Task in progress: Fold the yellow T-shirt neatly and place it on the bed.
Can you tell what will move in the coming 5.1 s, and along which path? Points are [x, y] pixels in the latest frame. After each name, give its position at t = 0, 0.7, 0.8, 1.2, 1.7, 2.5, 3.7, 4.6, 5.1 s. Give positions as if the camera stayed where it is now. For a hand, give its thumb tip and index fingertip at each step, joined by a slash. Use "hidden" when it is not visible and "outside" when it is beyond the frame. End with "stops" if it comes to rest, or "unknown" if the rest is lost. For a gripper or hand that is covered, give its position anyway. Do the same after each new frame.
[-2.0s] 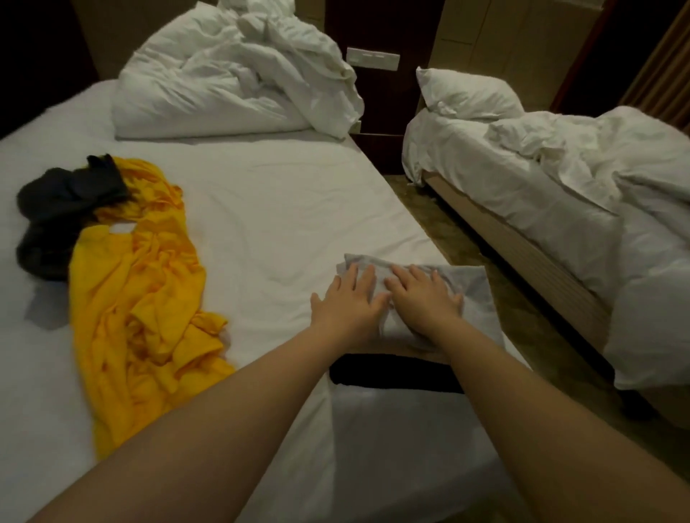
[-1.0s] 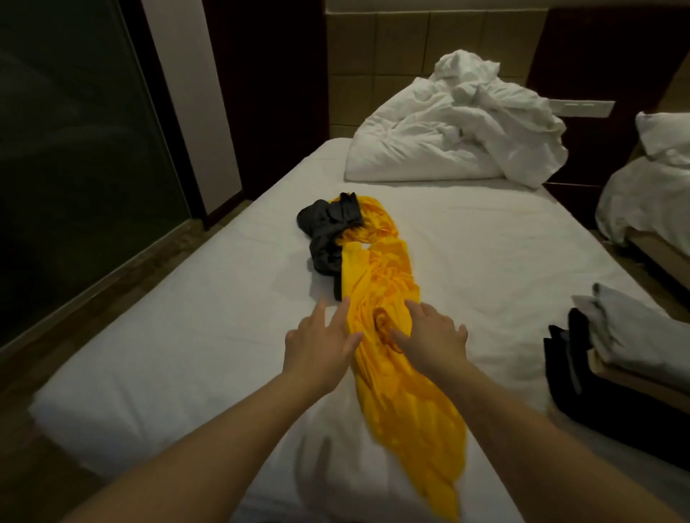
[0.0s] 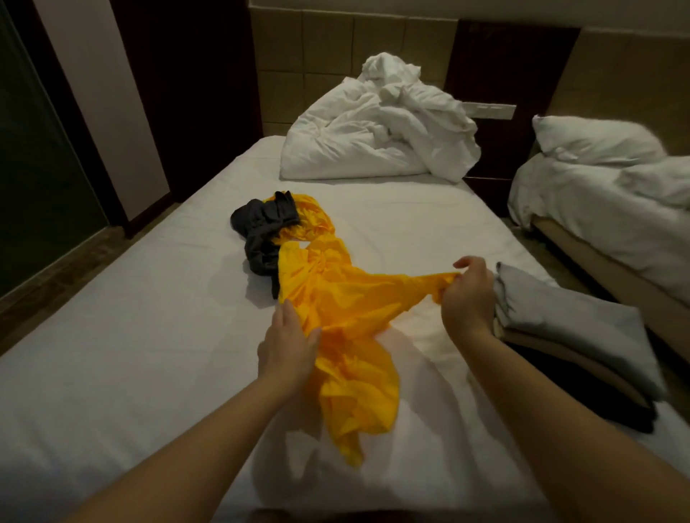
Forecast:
yellow T-shirt: [340, 313] [366, 350] [365, 348] [356, 333] [353, 346] [364, 518] [377, 512] outside outside
left hand: [318, 320]/[286, 293] [397, 432]/[384, 396] [391, 430]/[379, 394] [371, 382]/[363, 400] [324, 364]/[323, 394] [290, 471]/[302, 482] [290, 346]/[301, 348] outside outside
right hand: [464, 276]/[459, 263] [437, 393]/[425, 383] [426, 407]/[414, 403] [392, 381]/[396, 346] [341, 392]/[339, 384] [440, 472]/[431, 446] [518, 398]/[497, 385] outside outside

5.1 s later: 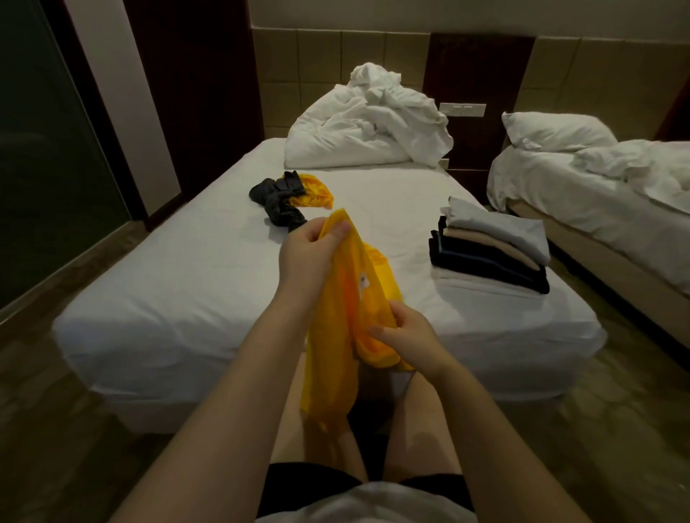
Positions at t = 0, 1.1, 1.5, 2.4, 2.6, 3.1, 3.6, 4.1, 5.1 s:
yellow T-shirt: [347, 313] [357, 267] [372, 204] [379, 128] [376, 159] [294, 163] [349, 177] [380, 179] [382, 202]
left hand: [347, 217]/[350, 231] [305, 182]/[302, 195] [285, 38]/[284, 68] outside outside outside outside outside outside
right hand: [367, 325]/[366, 316] [464, 222]/[447, 201] [498, 60]/[489, 69] outside outside outside outside outside outside

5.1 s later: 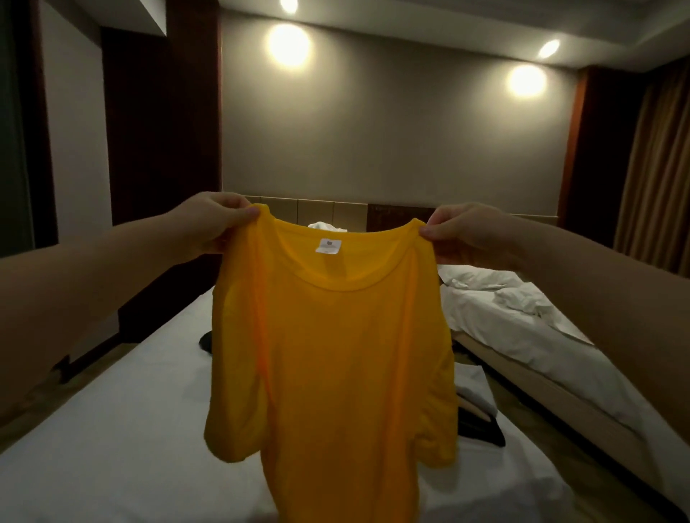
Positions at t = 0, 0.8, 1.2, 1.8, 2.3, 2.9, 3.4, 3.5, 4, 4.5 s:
yellow T-shirt: [336, 388] [328, 406] [323, 429] outside outside outside [373, 479] [365, 478] [361, 420] [360, 396]
left hand: [262, 209]/[263, 214] [247, 224]/[252, 229] [258, 256]/[239, 265] [355, 336]/[368, 351] [387, 321]/[401, 337] [407, 345]/[424, 333] [379, 329]/[406, 326] [383, 315]/[408, 313] [365, 260]/[379, 233] [333, 298]/[356, 290]
right hand: [415, 231]/[415, 233] [402, 245]/[398, 242] [398, 233]/[416, 239] [357, 344]/[347, 359] [387, 329]/[367, 324] [399, 336]/[389, 345] [393, 319]/[415, 308] [391, 307]/[408, 284] [381, 234]/[384, 230] [372, 224]/[374, 209]

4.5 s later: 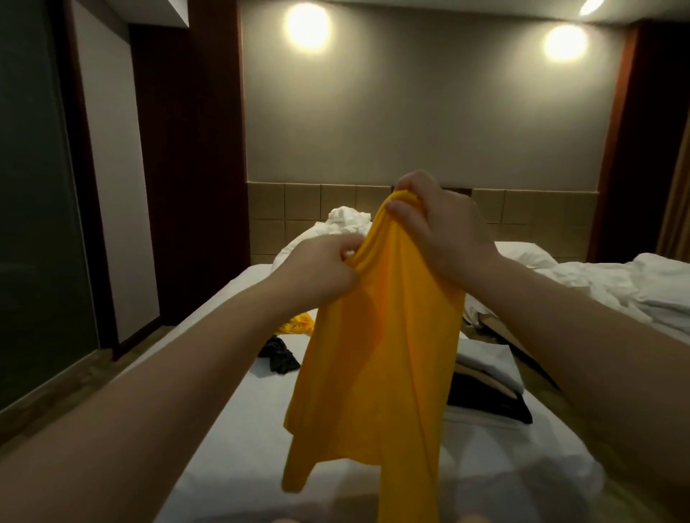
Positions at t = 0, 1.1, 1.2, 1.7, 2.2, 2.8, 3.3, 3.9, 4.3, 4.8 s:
yellow T-shirt: [383, 361] [495, 333] [500, 320] [499, 331] [434, 357] [371, 282] [355, 186] [366, 383] [366, 448] [371, 464]
left hand: [355, 270]/[377, 262] [420, 194]/[414, 204] [426, 176]/[419, 179] [398, 202]/[403, 201] [342, 272]/[346, 266] [313, 223]/[313, 226] [313, 144]/[315, 148] [306, 370]/[308, 378] [286, 506]/[289, 513] outside
right hand: [392, 196]/[394, 182] [581, 110]/[590, 105] [612, 87]/[619, 88] [551, 151]/[559, 169] [444, 215]/[458, 202] [382, 191]/[389, 187] [382, 118]/[391, 117] [400, 331]/[412, 327] [410, 480]/[430, 479] outside

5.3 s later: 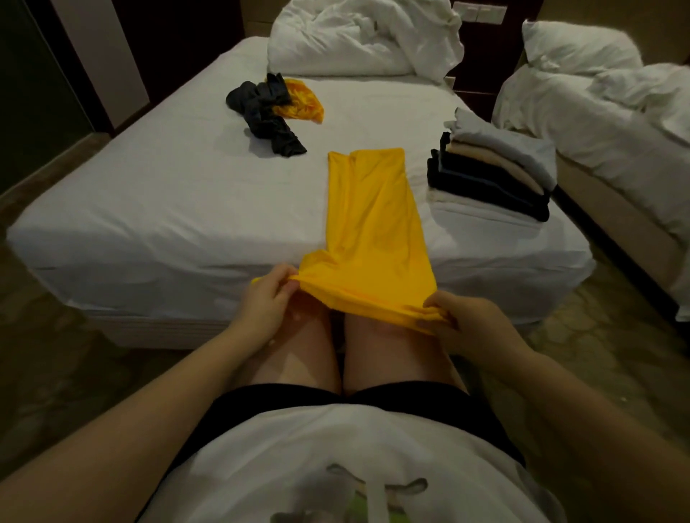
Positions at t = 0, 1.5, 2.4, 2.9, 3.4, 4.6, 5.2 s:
yellow T-shirt: [374, 243] [373, 245] [372, 229] [372, 231] [374, 216] [378, 228] [379, 231]
left hand: [297, 279]/[306, 282] [338, 178]/[325, 161] [338, 143]/[339, 147] [335, 149]/[332, 150] [351, 154]/[353, 164] [343, 179]/[333, 175] [343, 208]/[335, 196]
right hand: [417, 321]/[423, 311] [363, 158]/[364, 171] [351, 154]/[359, 154] [353, 150]/[360, 155] [349, 113]/[348, 114] [334, 130]/[340, 132] [332, 139]/[336, 142]

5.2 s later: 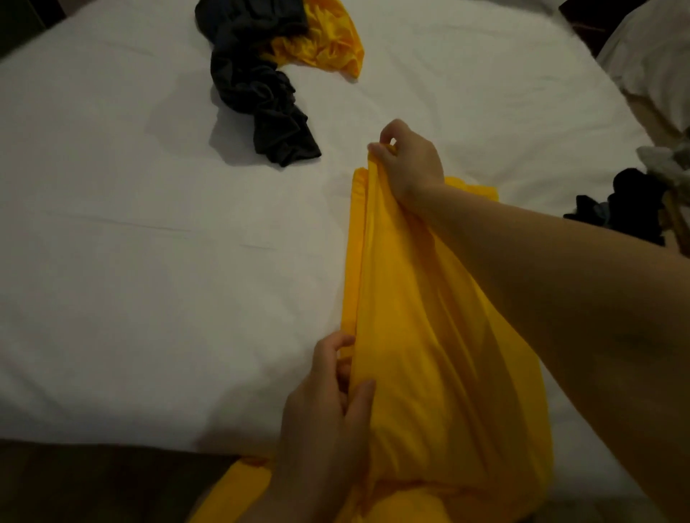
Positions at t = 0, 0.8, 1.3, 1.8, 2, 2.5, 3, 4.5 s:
yellow T-shirt: [442, 372] [438, 387] [427, 522] [427, 522] outside outside outside outside
left hand: [378, 361]/[364, 343] [382, 405]/[388, 355] outside/[232, 455] outside outside outside outside outside
right hand: [373, 139]/[380, 141] [367, 170]/[376, 138] [428, 430]/[434, 350] outside unknown

